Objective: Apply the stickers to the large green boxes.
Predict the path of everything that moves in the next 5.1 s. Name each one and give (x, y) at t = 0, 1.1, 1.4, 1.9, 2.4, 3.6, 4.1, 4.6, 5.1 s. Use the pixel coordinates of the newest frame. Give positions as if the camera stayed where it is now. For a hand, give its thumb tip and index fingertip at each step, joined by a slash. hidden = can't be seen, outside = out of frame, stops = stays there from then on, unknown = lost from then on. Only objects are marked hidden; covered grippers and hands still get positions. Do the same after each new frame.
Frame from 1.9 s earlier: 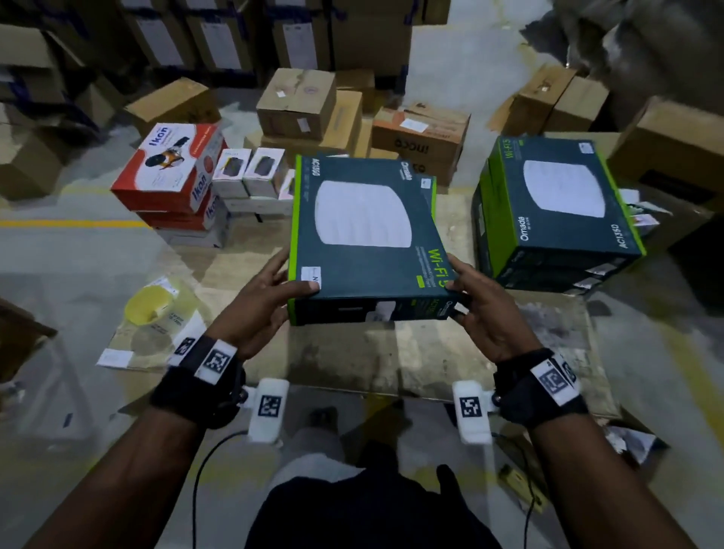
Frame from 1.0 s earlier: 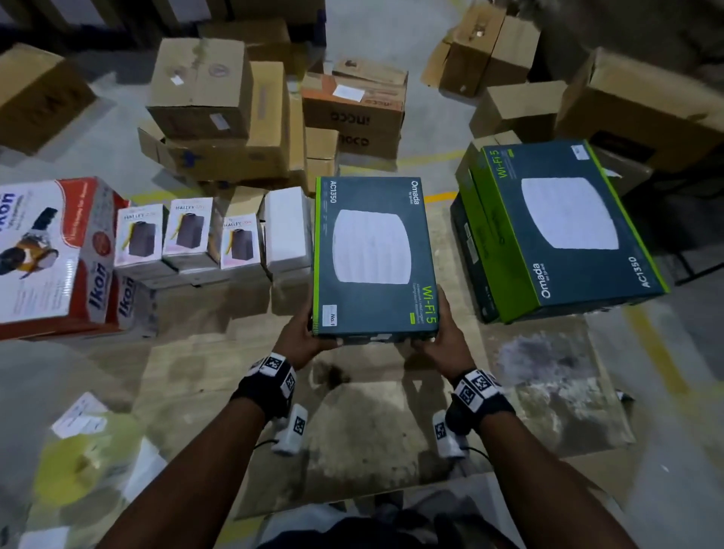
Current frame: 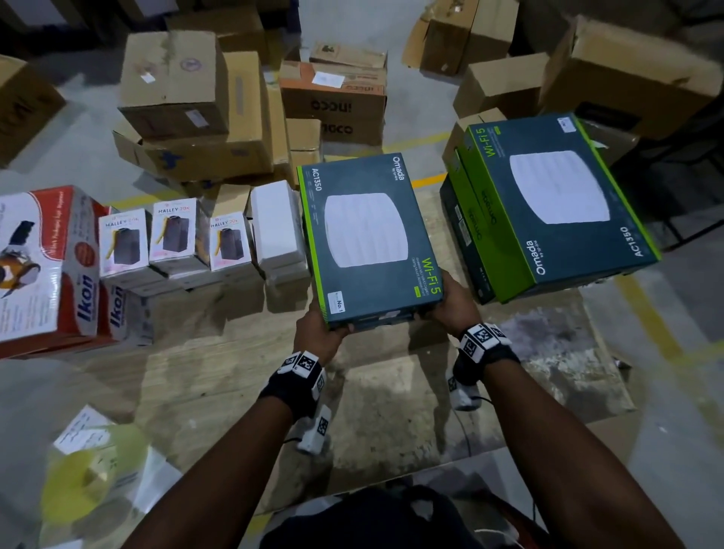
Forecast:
green Omada Wi-Fi 5 box: (560, 198) (583, 216) (603, 260) outside (421, 482) (332, 443) (333, 445) (335, 448) (337, 450)
white printed seal sticker: hidden (654, 302) (700, 347) outside (564, 532) (433, 459) (434, 461) (436, 464) (440, 464)
white printed seal sticker: hidden hidden hidden (554, 420) (297, 464) (233, 428) stops
left hand: (351, 332)/(329, 302) (559, 300)/(528, 267) (554, 308)/(541, 282) (519, 448)/(462, 387) (344, 536)/(335, 509) (386, 470)/(355, 417) stops
right hand: (420, 319)/(428, 273) (626, 318)/(671, 256) (674, 341)/(720, 292) outside outside/(533, 530) (432, 459)/(419, 447) (434, 454)/(429, 453) (428, 461)/(423, 460) (433, 452)/(426, 453)

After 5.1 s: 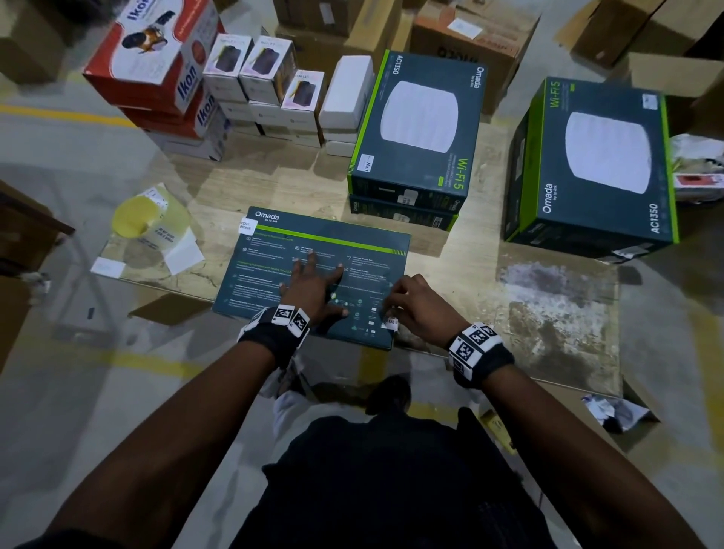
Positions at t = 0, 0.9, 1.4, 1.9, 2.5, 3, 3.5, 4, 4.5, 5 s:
white printed seal sticker: (391, 324) (437, 310) (435, 287) (425, 282) (404, 293) (399, 291) (399, 290) (400, 290) (398, 290) (394, 288)
left hand: (346, 314)/(341, 265) (346, 313)/(341, 265) (408, 274)/(407, 279) (406, 285)/(405, 279) (385, 295)/(384, 293) (387, 284)/(383, 288) (387, 282)/(382, 288) (385, 282)/(382, 289) (383, 276)/(375, 290) (395, 271)/(363, 286)
right hand: (390, 311)/(385, 312) (439, 308)/(444, 309) (424, 297)/(420, 267) (435, 288)/(436, 278) (421, 292)/(422, 291) (414, 295)/(413, 295) (418, 294)/(417, 288) (417, 292)/(421, 286) (410, 292)/(417, 286) (409, 285)/(409, 290)

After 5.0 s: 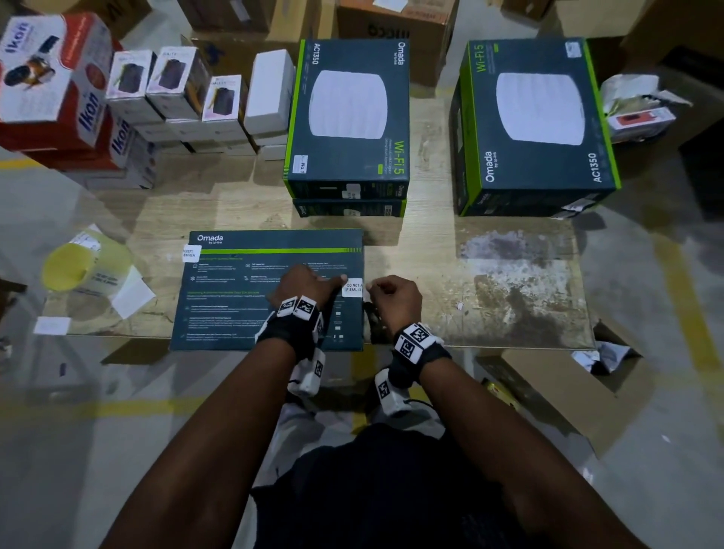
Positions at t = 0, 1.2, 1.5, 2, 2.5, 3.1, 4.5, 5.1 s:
left hand: (351, 271)/(323, 292) (292, 302)/(287, 295) (191, 270)/(187, 271) (157, 272)/(154, 273) (169, 285)/(184, 275) (162, 291)/(183, 272) (173, 254)/(182, 236) (179, 251)/(179, 247)
right hand: (369, 282)/(372, 286) (345, 273)/(363, 304) (267, 257)/(272, 260) (194, 260)/(192, 266) (198, 258)/(199, 250) (194, 249)/(191, 254) (193, 263)/(207, 254) (214, 267)/(222, 258)

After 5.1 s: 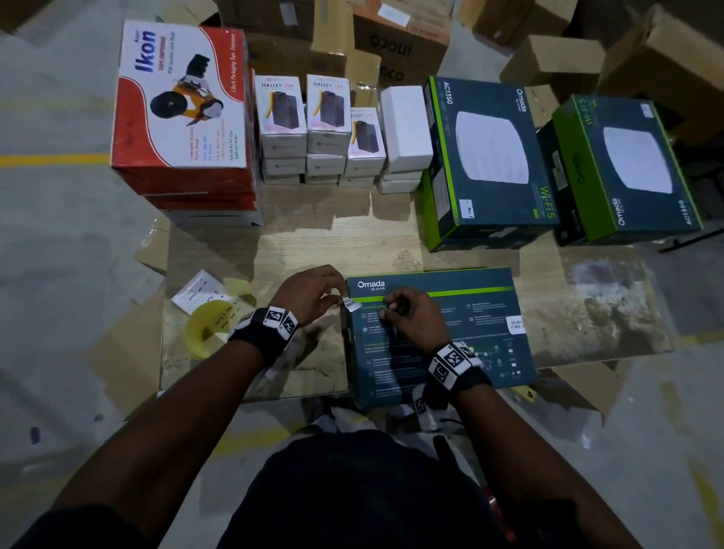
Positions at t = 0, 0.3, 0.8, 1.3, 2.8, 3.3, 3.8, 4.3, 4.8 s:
white printed seal sticker: (351, 304) (351, 302) (348, 302) (368, 304) (355, 341) (355, 338) (357, 338) (362, 338) (364, 337)
left hand: (338, 300)/(343, 297) (336, 298)/(344, 286) (338, 300)/(341, 299) (362, 307)/(359, 299) (339, 341)/(337, 339) (339, 337)/(337, 335) (344, 338)/(342, 337) (348, 339)/(350, 343) (368, 348)/(357, 356)
right hand: (383, 315)/(389, 305) (392, 311)/(398, 306) (396, 312)/(407, 316) (371, 297)/(372, 294) (371, 335)/(374, 335) (371, 332)/(373, 337) (370, 330)/(373, 338) (368, 326)/(388, 337) (386, 354)/(387, 332)

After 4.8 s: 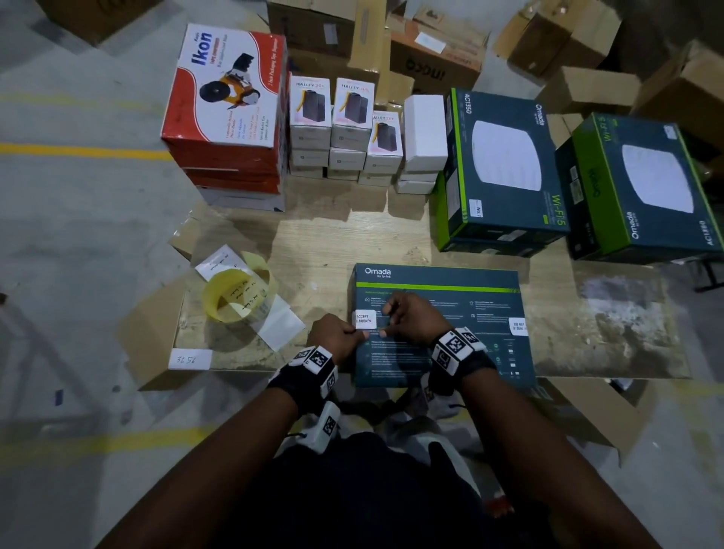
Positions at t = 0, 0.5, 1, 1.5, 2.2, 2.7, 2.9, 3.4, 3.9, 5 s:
green Omada Wi-Fi 5 box: (442, 325) (439, 324) (470, 308) (455, 303) (422, 316) (415, 315) (411, 327) (416, 328) (432, 329) (558, 185)
white printed seal sticker: (518, 326) (523, 324) (528, 322) (533, 319) (491, 352) (478, 353) (465, 373) hidden hidden hidden
white printed seal sticker: (365, 319) (365, 320) (392, 281) (391, 277) (372, 274) (366, 268) (369, 270) (401, 271) hidden hidden
left hand: (368, 331)/(358, 338) (347, 340)/(348, 369) (375, 324)/(380, 345) (424, 347)/(407, 348) (441, 380)/(440, 395) (418, 388)/(417, 400) (411, 381)/(399, 395) (389, 367)/(403, 364) (407, 396)/(393, 390) (508, 251)/(488, 208)
right hand: (385, 339)/(389, 317) (351, 261)/(375, 268) (375, 297)/(396, 298) (511, 345)/(528, 325) (507, 400)/(489, 352) (459, 398)/(457, 361) (436, 421)/(436, 378) (404, 418)/(428, 358) (500, 385)/(506, 382) (615, 278)/(624, 264)

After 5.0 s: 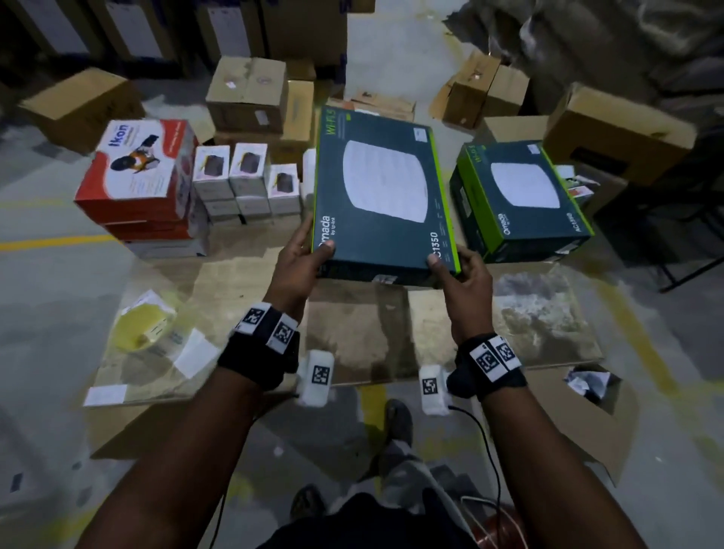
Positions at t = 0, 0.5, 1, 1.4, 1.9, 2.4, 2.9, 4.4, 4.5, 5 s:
green Omada Wi-Fi 5 box: (384, 192) (405, 168) (395, 173) stops
green Omada Wi-Fi 5 box: (524, 194) (524, 194) (524, 194) (524, 194) (519, 196) (518, 246) (515, 322) (339, 328) stops
left hand: (335, 245)/(320, 215) (375, 196)/(360, 182) (370, 210)/(346, 197) (468, 204)/(471, 191) (511, 232)/(494, 236) (479, 255)/(474, 265) (459, 283)/(464, 292) (323, 347)/(293, 318) (358, 345)/(342, 314) (393, 348)/(378, 306)
right hand: (434, 256)/(448, 246) (452, 200)/(458, 196) (443, 210)/(451, 201) (538, 208)/(547, 206) (564, 251)/(580, 232) (527, 338)/(562, 294) (539, 380)/(582, 345) (435, 338)/(431, 331) (432, 337)/(430, 328) (422, 348)/(416, 342)

